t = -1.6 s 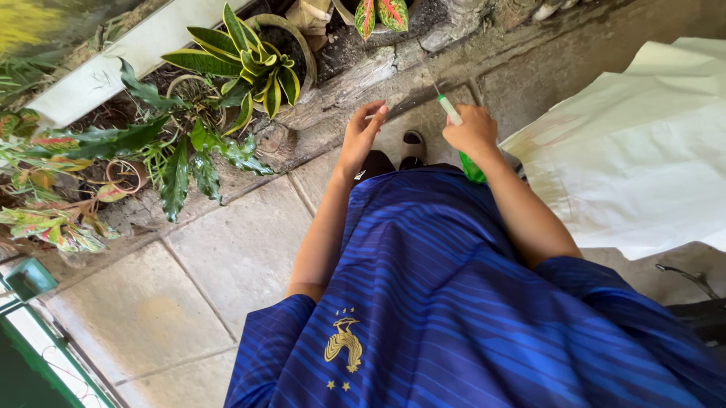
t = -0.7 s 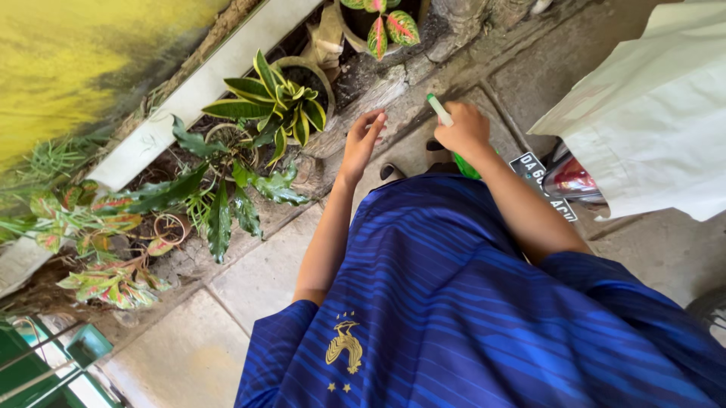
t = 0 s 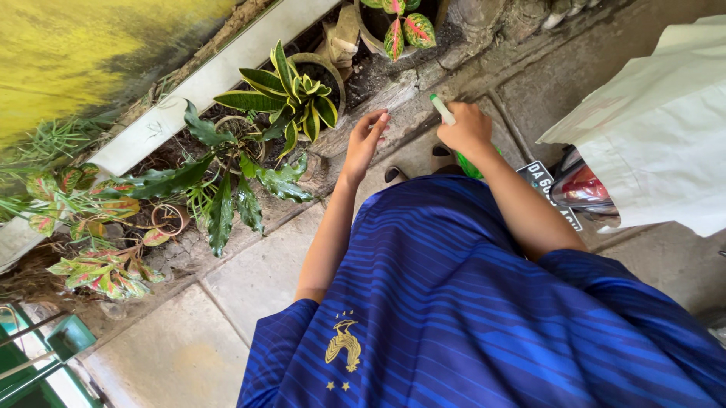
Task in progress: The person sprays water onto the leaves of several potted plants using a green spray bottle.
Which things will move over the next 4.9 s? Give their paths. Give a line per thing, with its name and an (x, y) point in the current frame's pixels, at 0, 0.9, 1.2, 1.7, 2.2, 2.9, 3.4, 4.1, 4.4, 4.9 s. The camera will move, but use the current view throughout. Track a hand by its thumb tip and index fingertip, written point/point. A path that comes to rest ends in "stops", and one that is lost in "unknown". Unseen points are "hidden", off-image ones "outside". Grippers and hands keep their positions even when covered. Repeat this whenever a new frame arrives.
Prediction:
green spray bottle: (463, 143) (475, 153) (474, 148) (484, 129) (498, 114) (500, 116) (501, 118) (495, 112) (496, 113) (509, 117)
left hand: (383, 118)/(386, 111) (388, 121)/(392, 114) (388, 120)/(391, 113) (395, 109)/(398, 101) (408, 103)/(409, 96) (415, 105)/(417, 100) (418, 107)/(420, 102) stops
right hand: (447, 124)/(446, 122) (460, 130)/(457, 128) (460, 124)/(455, 123) (464, 113)/(460, 109) (469, 102)/(464, 99) (471, 107)/(466, 105) (473, 109)/(471, 107) (464, 114)/(466, 108) (465, 115)/(466, 107) (483, 104)/(478, 100)

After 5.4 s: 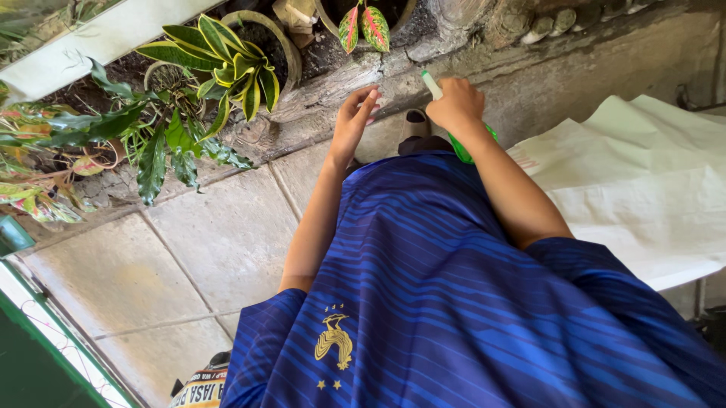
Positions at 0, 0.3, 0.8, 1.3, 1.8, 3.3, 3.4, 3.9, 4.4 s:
right hand: (440, 102)/(438, 97) (440, 98)/(442, 94) (442, 99)/(443, 93) (441, 96)/(443, 93) (443, 94)/(441, 90) (426, 95)/(424, 92) (426, 95)/(427, 89) (443, 95)/(439, 91) (440, 116)/(437, 114)

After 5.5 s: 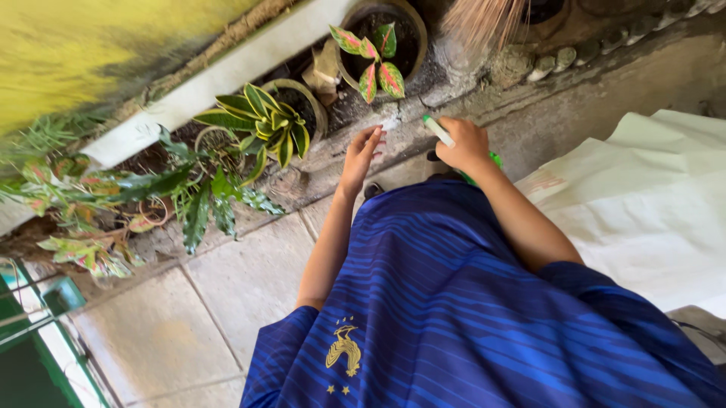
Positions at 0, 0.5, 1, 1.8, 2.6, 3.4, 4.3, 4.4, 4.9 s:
green spray bottle: (464, 154) (447, 140) (440, 129) (439, 124) (441, 117) (440, 90) (436, 90) (438, 96) (436, 115)
left hand: (376, 133)/(381, 127) (364, 121)/(372, 112) (347, 115)/(356, 105) (345, 111)/(356, 101) (349, 106)/(361, 96) (350, 112)/(363, 101) (351, 113)/(362, 103) (351, 113)/(363, 103) (358, 108)/(373, 97)
right hand: (444, 140)/(443, 134) (431, 108)/(429, 105) (426, 107)/(420, 100) (427, 103)/(421, 98) (427, 96)/(419, 87) (426, 64)/(417, 60) (418, 70)/(412, 71) (420, 78)/(410, 73) (418, 96)/(415, 98)

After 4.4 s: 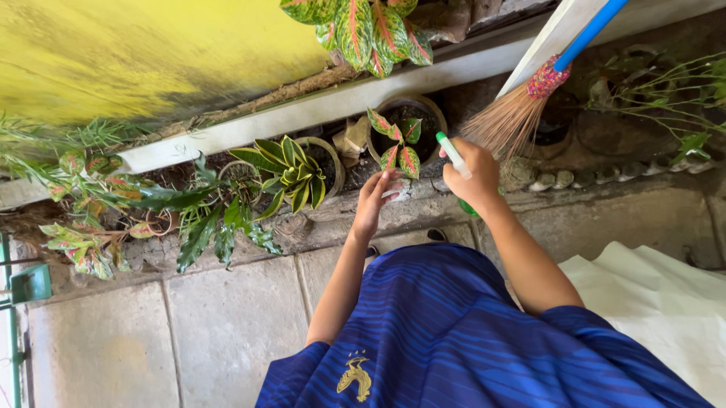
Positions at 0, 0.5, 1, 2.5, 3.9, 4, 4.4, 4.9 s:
green spray bottle: (464, 179) (458, 194) (447, 204) (442, 157) (440, 133) (439, 135) (440, 128) (465, 123)
left hand: (384, 175)/(394, 170) (392, 173)/(406, 168) (426, 162)/(435, 161) (364, 139)/(374, 133) (385, 144)/(397, 140) stops
right hand: (452, 162)/(445, 156) (446, 175)/(443, 176) (438, 189)/(433, 180) (428, 135)/(426, 132) (425, 112)/(426, 109) (422, 116)/(424, 111) (416, 129)/(419, 119) (446, 103)/(449, 101)

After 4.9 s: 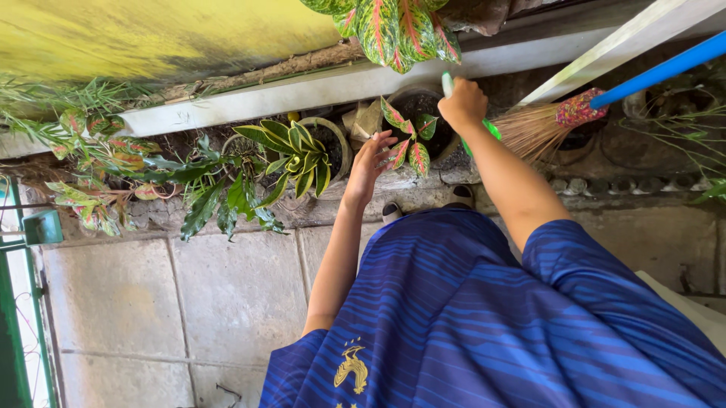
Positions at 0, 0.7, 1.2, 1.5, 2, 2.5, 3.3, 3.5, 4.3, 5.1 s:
green spray bottle: (467, 117) (435, 100) (400, 66) (386, 68) (391, 48) (429, 78) (465, 174) (469, 207) (516, 275) (526, 266)
left hand: (375, 138)/(390, 133) (361, 132)/(379, 127) (351, 131)/(370, 124) (347, 131)/(365, 124) (342, 133)/(361, 125) (349, 138)/(368, 130) (389, 172)/(400, 167) (423, 179)/(427, 166) (517, 246)/(522, 243) (538, 218)/(532, 214)
right hand: (450, 93)/(453, 92) (417, 78)/(417, 73) (379, 55)/(376, 42) (363, 50)/(363, 45) (373, 25)/(371, 20) (414, 52)/(418, 32) (456, 165)/(456, 154) (461, 196)/(460, 181) (511, 269)/(525, 246) (542, 243)/(541, 239)

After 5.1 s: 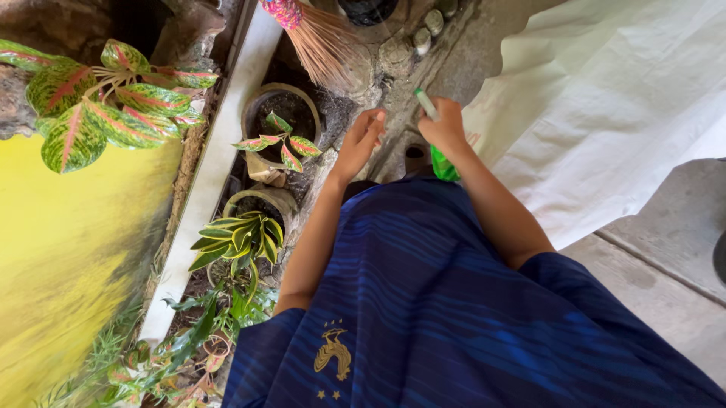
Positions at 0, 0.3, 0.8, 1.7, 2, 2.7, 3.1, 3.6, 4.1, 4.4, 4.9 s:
green spray bottle: (438, 143) (436, 139) (433, 136) (451, 128) (461, 119) (461, 119) (457, 123) (456, 126) (452, 124) (448, 123) (445, 126)
left hand: (380, 118)/(385, 114) (369, 125)/(375, 123) (360, 120)/(372, 119) (364, 109)/(377, 110) (369, 104)/(382, 105) (369, 99)/(382, 101) (367, 105)/(379, 106) (366, 110)/(378, 111) stops
right hand: (426, 115)/(423, 114) (422, 113)/(419, 111) (418, 108)/(415, 109) (435, 103)/(432, 99) (444, 102)/(440, 95) (441, 99)/(437, 97) (439, 105)/(436, 104) (439, 109)/(437, 106) (434, 109)/(429, 107) (428, 109)/(422, 108) (422, 114)/(419, 112)

